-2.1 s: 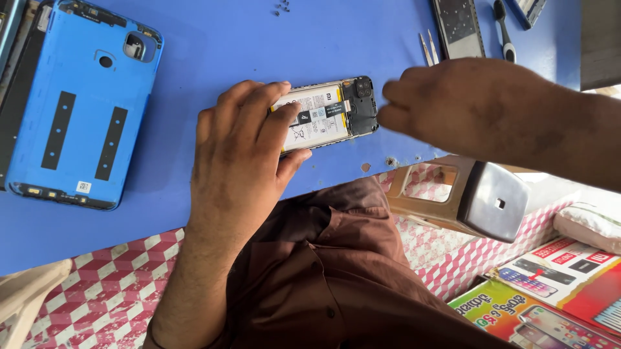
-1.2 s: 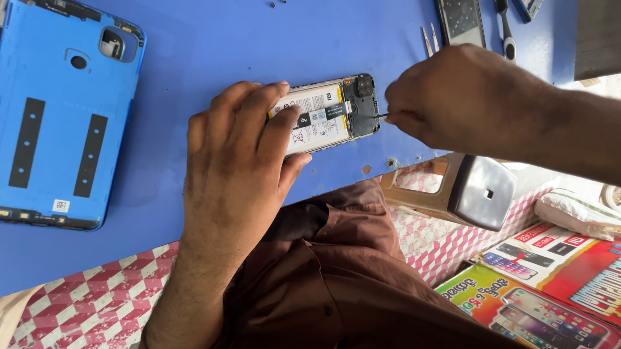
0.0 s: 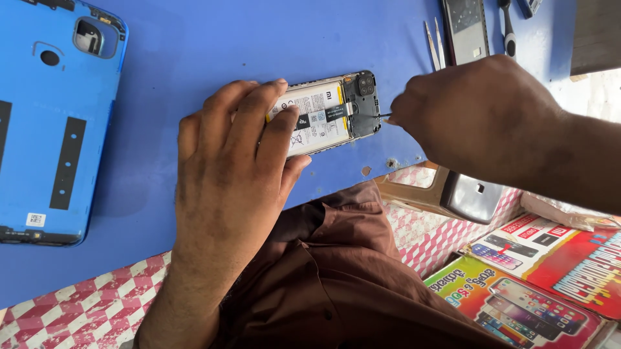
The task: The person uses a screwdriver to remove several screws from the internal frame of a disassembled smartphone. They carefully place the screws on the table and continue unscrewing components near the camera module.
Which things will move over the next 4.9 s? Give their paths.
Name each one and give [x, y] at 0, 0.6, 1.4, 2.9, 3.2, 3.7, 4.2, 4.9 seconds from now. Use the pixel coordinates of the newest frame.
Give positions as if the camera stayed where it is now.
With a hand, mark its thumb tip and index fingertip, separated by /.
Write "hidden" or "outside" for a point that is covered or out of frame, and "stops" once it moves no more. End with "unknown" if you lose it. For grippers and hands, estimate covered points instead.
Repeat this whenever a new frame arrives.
orange precision screwdriver: [386, 115] [382, 117] [382, 119] [388, 119] [379, 120] [373, 118] [382, 118] [559, 74]
opened smartphone with white Mi battery: [310, 115] [310, 117] [311, 118] [308, 117] [307, 120] [304, 115] [304, 116] [342, 119]
left hand: [308, 164]/[285, 113] [308, 166]/[286, 114] [309, 167]/[288, 115] [306, 168]/[286, 117] [305, 170]/[286, 117] [302, 167]/[282, 115] [305, 167]/[282, 114] [319, 165]/[302, 125]
right hand: [410, 120]/[424, 117] [440, 125]/[437, 120] [438, 128]/[448, 130] [413, 134]/[423, 126] [426, 131]/[409, 112] [421, 137]/[439, 135] [389, 124]/[409, 121] outside/[514, 51]

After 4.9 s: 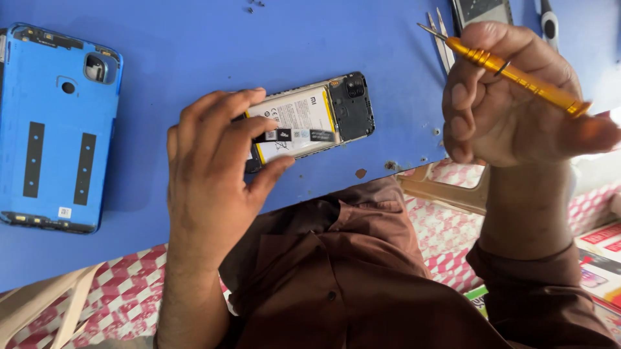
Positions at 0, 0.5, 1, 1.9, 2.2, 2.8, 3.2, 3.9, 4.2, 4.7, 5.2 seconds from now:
orange precision screwdriver: [506, 71] [475, 43] outside outside outside [371, 5] [365, 42] [371, 49] [377, 64] [375, 65] [383, 63]
opened smartphone with white Mi battery: [304, 120] [311, 117] [283, 109] [281, 88] [283, 84] [273, 80] stops
tiny black screw: hidden hidden hidden hidden outside [287, 80] [275, 103] [271, 110] [272, 112] [279, 110] [293, 114]
left hand: [290, 162]/[267, 126] [287, 140]/[264, 122] [288, 163]/[253, 95] [279, 142]/[250, 86] [282, 140]/[249, 81] [279, 79]/[249, 38] [275, 105]/[257, 81] [269, 114]/[261, 101] [269, 113]/[264, 99] [280, 114]/[267, 97] [305, 120]/[283, 90]
right hand: [586, 76]/[464, 49] [523, 39]/[457, 51] outside outside outside outside [352, 34]/outside [356, 52]/outside [359, 56]/outside [360, 68]/[422, 10] [370, 62]/[429, 5]

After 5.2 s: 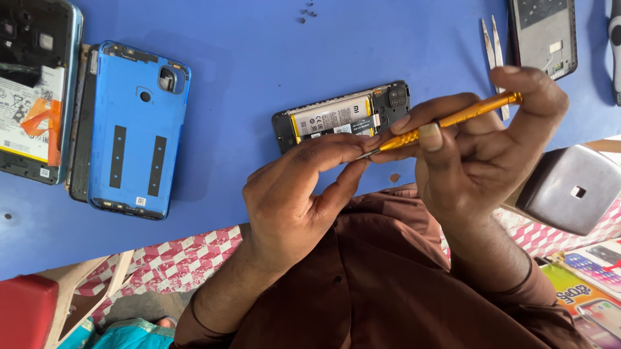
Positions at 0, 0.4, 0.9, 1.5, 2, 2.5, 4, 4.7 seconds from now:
orange precision screwdriver: [446, 122] [531, 92] [478, 84] [440, 110] [434, 106] [430, 106] [390, 113] [379, 114]
opened smartphone with white Mi battery: [342, 119] [349, 127] [354, 115] [351, 114] [347, 118] [345, 117] [340, 121] [340, 122]
tiny black screw: [356, 159] [428, 117] [396, 108] [377, 99] [376, 98] [373, 98] hidden hidden
left hand: [365, 162]/[351, 141] [333, 159]/[313, 121] [351, 138]/[352, 122] [363, 150]/[351, 135] [354, 142]/[348, 136] [350, 141]/[346, 137] [343, 148]/[340, 135] [340, 154]/[340, 136]
right hand: [434, 119]/[502, 76] [520, 85]/outside [465, 87]/[570, 48] [426, 116]/[508, 89] [421, 113]/[493, 84] [420, 113]/[488, 87] [380, 135]/[411, 118] [421, 127]/[413, 100]

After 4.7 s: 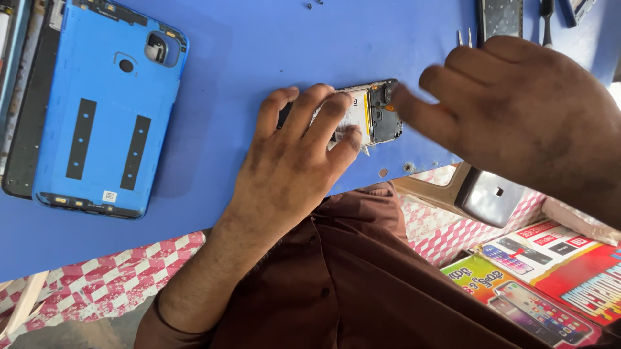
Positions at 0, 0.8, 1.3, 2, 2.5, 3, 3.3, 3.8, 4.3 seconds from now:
orange precision screwdriver: [390, 108] [384, 105] [377, 103] [380, 107] [386, 108] [389, 102] hidden hidden hidden
right hand: [433, 120]/[426, 93] [419, 123]/[414, 97] [439, 114]/[415, 96] [420, 116]/[408, 102] [416, 117]/[427, 106] [396, 124]/[407, 100] [428, 115]/[410, 103] [432, 116]/[403, 99] [433, 121]/[412, 111]

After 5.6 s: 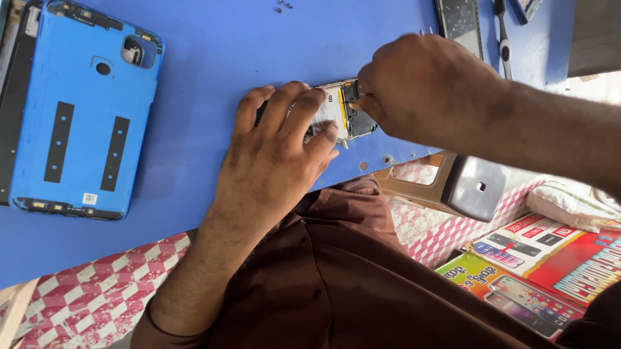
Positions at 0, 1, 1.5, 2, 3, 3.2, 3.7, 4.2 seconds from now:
orange precision screwdriver: [355, 106] hidden hidden [435, 55] [428, 64] [425, 64] [428, 65] [442, 76]
opened smartphone with white Mi battery: [318, 116] [316, 117] [314, 118] [319, 112] [324, 116] [325, 114] [328, 115] [333, 113]
left hand: [334, 153]/[326, 126] [332, 153]/[323, 127] [331, 154]/[322, 129] [332, 157]/[328, 124] [348, 130]/[361, 113] [352, 131]/[366, 110] [351, 131]/[374, 107] [350, 135]/[382, 108]
right hand: [377, 105]/[386, 98] [389, 106]/[377, 93] [397, 113]/[373, 98] [443, 65]/[430, 37] [434, 69]/[420, 59] [431, 70]/[417, 57] [438, 71]/[422, 58] [462, 73]/[435, 62]

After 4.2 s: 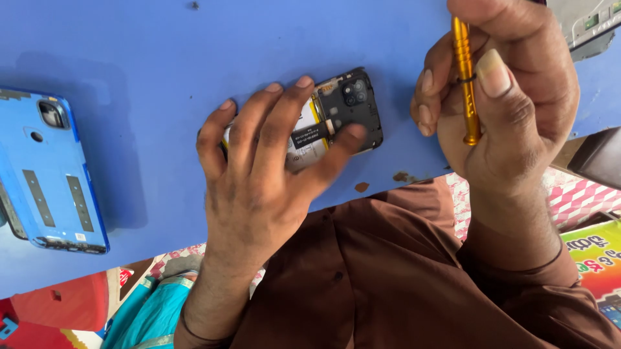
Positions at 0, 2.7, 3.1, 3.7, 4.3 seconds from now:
orange precision screwdriver: [465, 70] hidden hidden [328, 77] [361, 86]
opened smartphone with white Mi battery: [294, 129] [286, 134] [276, 136] [288, 140] [288, 140]
left hand: [332, 147]/[353, 128] [273, 183]/[229, 130] [250, 178]/[202, 125] [228, 160]/[188, 144] [243, 162]/[232, 154]

